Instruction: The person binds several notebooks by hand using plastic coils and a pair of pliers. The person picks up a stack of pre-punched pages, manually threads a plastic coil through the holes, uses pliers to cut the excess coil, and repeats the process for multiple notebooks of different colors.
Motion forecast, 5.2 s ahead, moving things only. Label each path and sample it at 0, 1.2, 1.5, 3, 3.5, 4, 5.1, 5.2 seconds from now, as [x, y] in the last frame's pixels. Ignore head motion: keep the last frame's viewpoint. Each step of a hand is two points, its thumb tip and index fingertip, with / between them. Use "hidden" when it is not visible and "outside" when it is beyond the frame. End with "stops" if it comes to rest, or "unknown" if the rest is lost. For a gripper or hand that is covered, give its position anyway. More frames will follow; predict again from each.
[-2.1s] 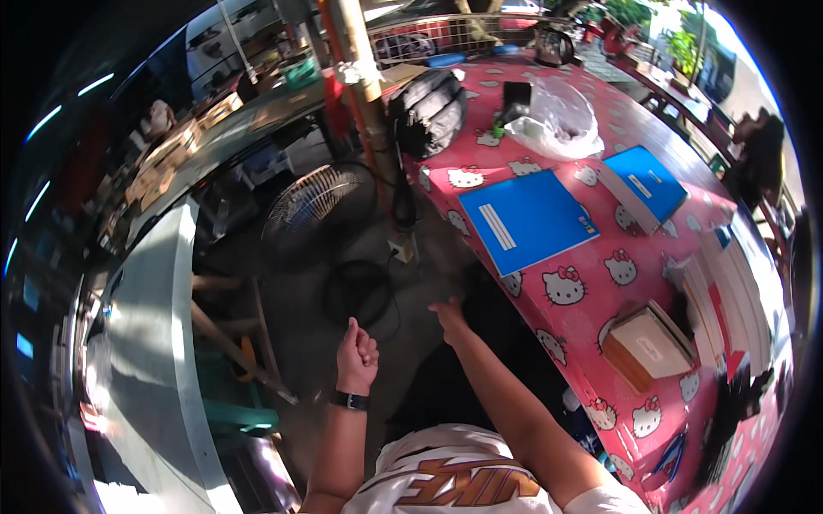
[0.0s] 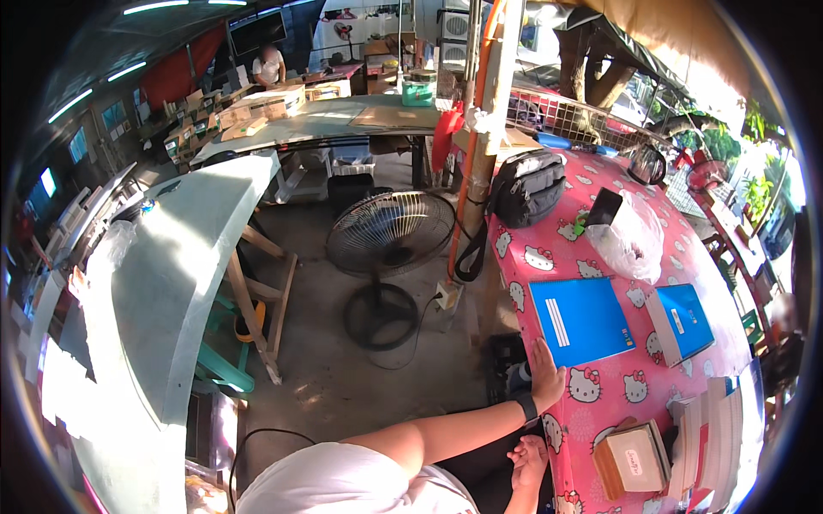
dark blue punched notebook: [746, 430] [746, 430] [747, 428] [763, 396] [669, 411] [690, 424] [646, 449] [653, 451]
left hand: [559, 366]/[537, 338] [547, 383]/[535, 344] [538, 377]/[527, 339] [633, 339]/[642, 340] [664, 384]/[669, 378] [702, 388]/[707, 383] [662, 392]/[671, 363] [683, 385]/[687, 359]
right hand: [527, 439]/[524, 440] [678, 500]/[681, 491] [735, 401]/[743, 391] [755, 408]/[767, 391] [688, 476]/[701, 478] [667, 499]/[678, 494] [655, 513]/[672, 506] [684, 509]/[695, 501]

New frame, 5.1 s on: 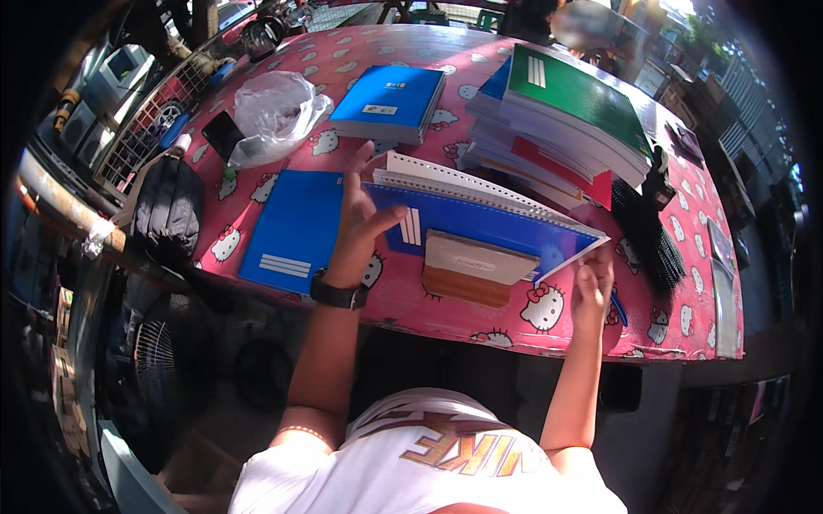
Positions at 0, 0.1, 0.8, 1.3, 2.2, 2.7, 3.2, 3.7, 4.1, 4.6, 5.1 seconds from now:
dark blue punched notebook: [486, 225] [486, 223] [502, 215] [473, 219] [457, 231] [499, 221] [483, 208] [465, 202] [469, 202] [491, 217] [497, 218]
black spiral coil: hidden hidden hidden hidden hidden [706, 221] [644, 257] [636, 277] [629, 293] [607, 278] [609, 286]
left hand: [409, 201]/[390, 164] [417, 172]/[396, 144] [421, 154]/[429, 161] [398, 138]/[414, 157] [395, 141]/[413, 156] [495, 246]/[481, 170] [569, 261]/[564, 222] [574, 262]/[581, 227] [569, 253]/[579, 234] [550, 264]/[559, 254] [550, 273]/[561, 257]
right hand: [574, 265]/[583, 232] [599, 240]/[603, 210] [542, 270]/[555, 246] [581, 244]/[596, 224] [623, 218]/[625, 211] [688, 260]/[693, 247] [633, 269]/[631, 244] [784, 294]/[789, 270] [615, 277]/[616, 243] [582, 275]/[584, 263] [584, 277]/[588, 253]

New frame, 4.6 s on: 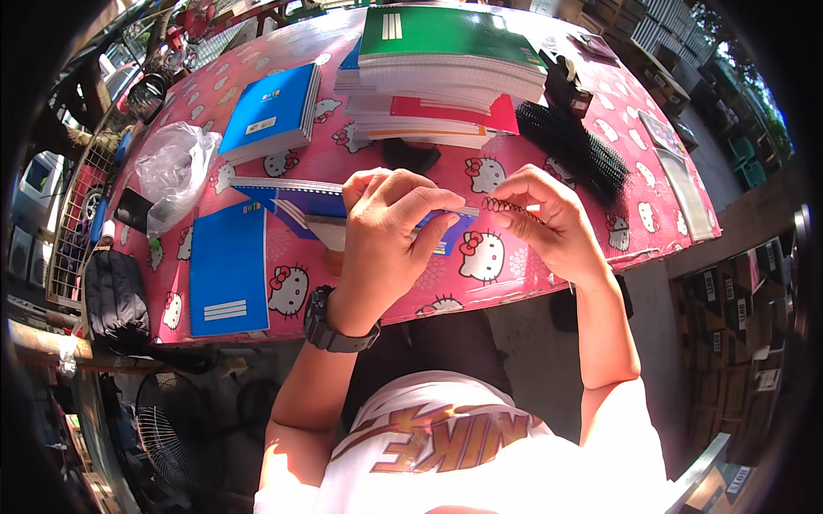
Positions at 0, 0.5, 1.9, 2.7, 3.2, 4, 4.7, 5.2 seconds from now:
dark blue punched notebook: [328, 206] [330, 205] [330, 203] [332, 213] [335, 229] [332, 230] [333, 198] [339, 193]
black spiral coil: [527, 208] [532, 216] [522, 208] [531, 197] [514, 249] [511, 249] [515, 197] [522, 191]
left hand: [453, 217]/[457, 204] [456, 226]/[459, 207] [454, 218]/[455, 206] [451, 232]/[459, 214] [435, 272]/[448, 262] [434, 275]/[441, 276] [450, 205]/[454, 201] [446, 200]/[453, 198]
right hand: [496, 216]/[494, 201] [497, 218]/[494, 189] [483, 222]/[479, 196] [485, 197]/[488, 173] [476, 270]/[469, 247] [477, 271]/[469, 255] [485, 202]/[484, 187] [488, 201]/[483, 187]

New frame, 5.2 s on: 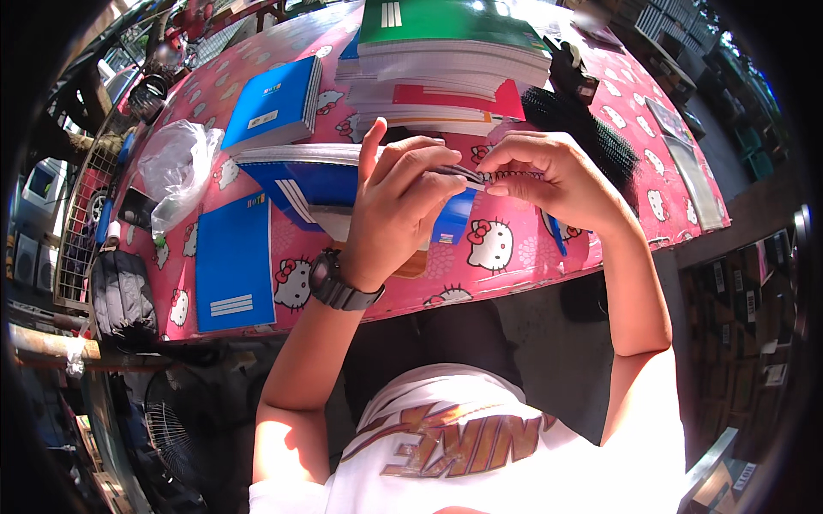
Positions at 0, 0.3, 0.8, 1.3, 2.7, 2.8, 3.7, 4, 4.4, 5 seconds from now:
left hand: [451, 187]/[459, 185] [457, 174]/[454, 169] [457, 167]/[454, 161] [457, 165]/[456, 154] [455, 181]/[459, 181] [451, 186]/[458, 185] [454, 181]/[454, 174] [453, 171]/[448, 164] stops
right hand: [495, 187]/[489, 173] [493, 175]/[488, 159] [488, 171]/[486, 157] [493, 169]/[486, 158] [493, 173]/[479, 156] [493, 173]/[481, 155] [492, 183]/[482, 166] [489, 182]/[485, 168] [490, 176]/[482, 162] [496, 179]/[482, 166]

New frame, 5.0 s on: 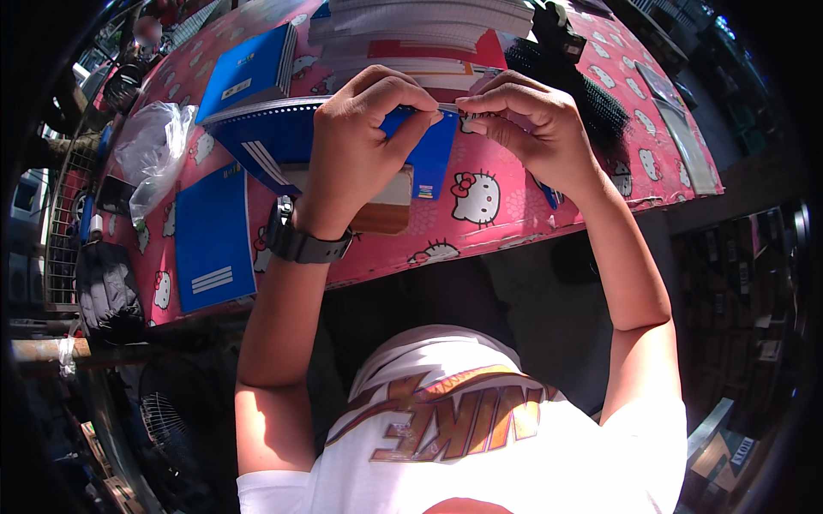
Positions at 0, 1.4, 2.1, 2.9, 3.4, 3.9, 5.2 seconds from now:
dark blue punched notebook: [302, 139] [300, 142] [298, 140] [286, 136] [288, 139] [299, 147] [360, 145]
black spiral coil: [508, 122] [477, 117] [449, 121] [518, 152] [521, 176] [510, 146] [489, 124]
black rubber pad: hidden hidden hidden [404, 139] [440, 145] [485, 149] [401, 90]
left hand: [434, 113]/[431, 106] [443, 126]/[431, 109] [444, 134]/[430, 117] [442, 160]/[425, 142] [426, 146]/[417, 135] [443, 147]/[428, 130] [387, 137]/[350, 124]
right hand: [479, 122]/[463, 108] [449, 119]/[458, 104] [448, 126]/[444, 113] [443, 135]/[426, 126] [438, 181]/[436, 131] [488, 166]/[476, 136] [421, 69]/[411, 105]

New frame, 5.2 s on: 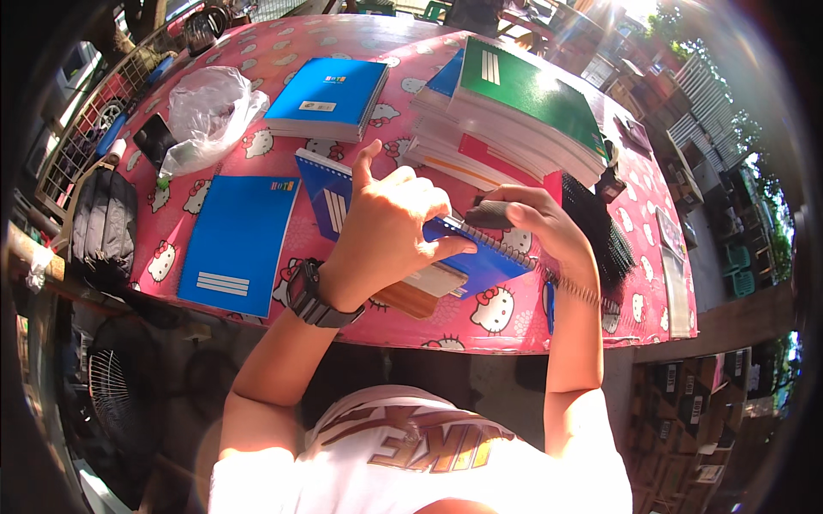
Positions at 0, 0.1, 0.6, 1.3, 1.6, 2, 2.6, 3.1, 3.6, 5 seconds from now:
dark blue punched notebook: [437, 244] [440, 248] [432, 245] [430, 246] [404, 230] [405, 234] [395, 228] [398, 228] [401, 234] [428, 213]
black spiral coil: [547, 274] [539, 263] [517, 254] [489, 246] [473, 230] [461, 229] [432, 229] [447, 224] [440, 208] [439, 182]
black rubber pad: [492, 215] [515, 204] [504, 197] [454, 187] [456, 188] [427, 174] [388, 175] [386, 155] [385, 150] hidden
blue-handled pliers: [549, 302] [549, 302] [549, 302] hidden hidden hidden hidden hidden hidden [532, 288]
left hand: [463, 249]/[436, 221] [454, 240]/[425, 214] [437, 232]/[403, 204] [437, 235]/[406, 142] [374, 188]/[315, 117] [356, 191]/[336, 161] [347, 188]/[333, 160] [327, 176]/[322, 147] [333, 179]/[328, 152] [361, 213]/[351, 200]
right hand: [528, 219]/[485, 222] [505, 208]/[485, 216] [525, 190]/[474, 188] [466, 180]/[438, 182] [483, 175]/[426, 176] [437, 165]/[416, 165] [446, 137]/[394, 152] [397, 140]/[380, 154] [381, 146]/[376, 156] [545, 302]/[527, 274]

